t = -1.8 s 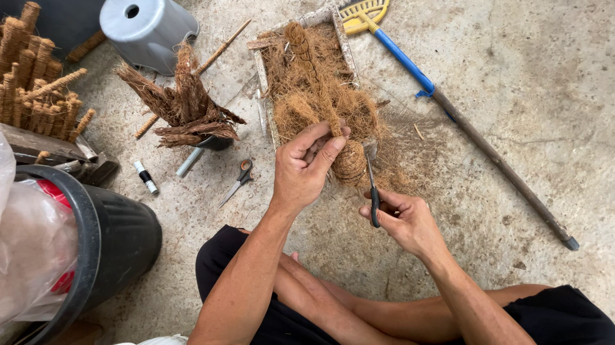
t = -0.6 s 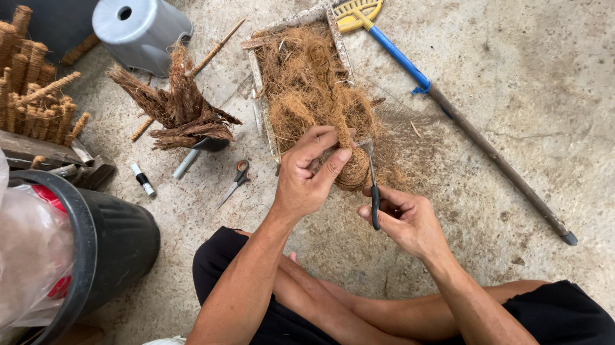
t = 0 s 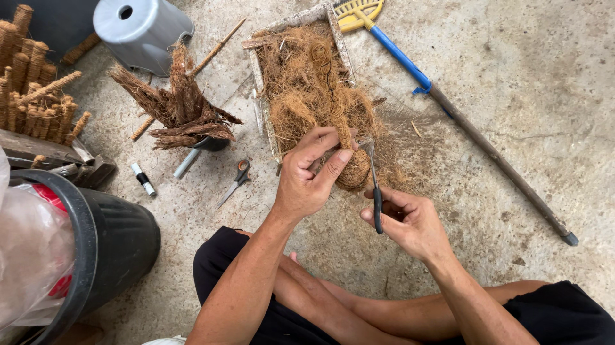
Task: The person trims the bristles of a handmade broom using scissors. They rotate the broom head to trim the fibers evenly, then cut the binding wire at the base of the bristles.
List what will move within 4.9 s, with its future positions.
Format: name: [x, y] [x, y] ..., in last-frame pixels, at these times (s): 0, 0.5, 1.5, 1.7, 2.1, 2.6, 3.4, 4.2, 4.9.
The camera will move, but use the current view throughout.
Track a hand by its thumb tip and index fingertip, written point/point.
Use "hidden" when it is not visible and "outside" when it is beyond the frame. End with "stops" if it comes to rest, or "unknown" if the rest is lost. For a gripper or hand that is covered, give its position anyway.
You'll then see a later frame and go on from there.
coconut fiber broom: [337, 113] [336, 111] [359, 122] [361, 124] [361, 123] [360, 124] [357, 121] [366, 129] [366, 128]
black-handled scissors: [376, 194] [377, 192] [385, 195] [387, 194] [389, 192] [389, 191] [386, 193] [383, 198] [379, 200]
left hand: [350, 155]/[353, 139] [345, 155]/[344, 137] [355, 163]/[354, 147] [357, 164]/[356, 148] [356, 164]/[356, 148] [355, 163]/[356, 147] [355, 163]/[355, 147] [360, 169]/[362, 153] [359, 169]/[361, 152]
right hand: [366, 213]/[368, 195] [367, 211]/[369, 194] [382, 222]/[384, 202] [387, 222]/[384, 202] [387, 219]/[389, 199] [387, 218]/[387, 203] [382, 221]/[384, 203] [377, 226]/[377, 209] [370, 226]/[367, 209]

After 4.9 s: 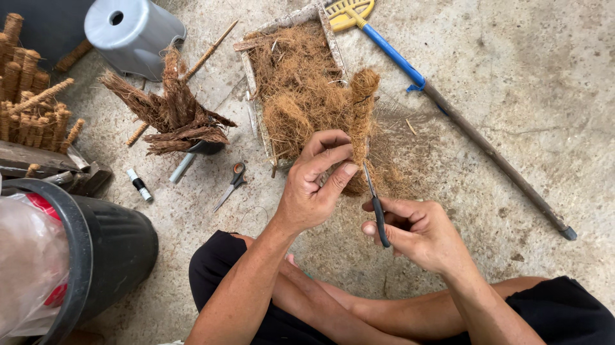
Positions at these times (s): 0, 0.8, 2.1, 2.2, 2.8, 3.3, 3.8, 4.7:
coconut fiber broom: [360, 129] [345, 127] [325, 125] [327, 124] [260, 50] [267, 98] [318, 110] [317, 117]
black-handled scissors: [376, 201] [380, 192] [375, 201] [371, 198] [495, 115] [407, 200] [379, 196] [371, 196]
left hand: [354, 171]/[356, 154] [344, 164]/[345, 150] [332, 153]/[340, 141] [332, 154]/[340, 142] [302, 115]/[302, 98] [326, 151]/[335, 142] [339, 147]/[347, 137] [338, 150]/[345, 142]
right hand: [367, 228]/[364, 210] [375, 217]/[376, 205] [368, 215]/[366, 208] [364, 215]/[361, 207] [498, 149]/[461, 144] [397, 221]/[397, 197] [368, 221]/[368, 198] [361, 215]/[361, 197]

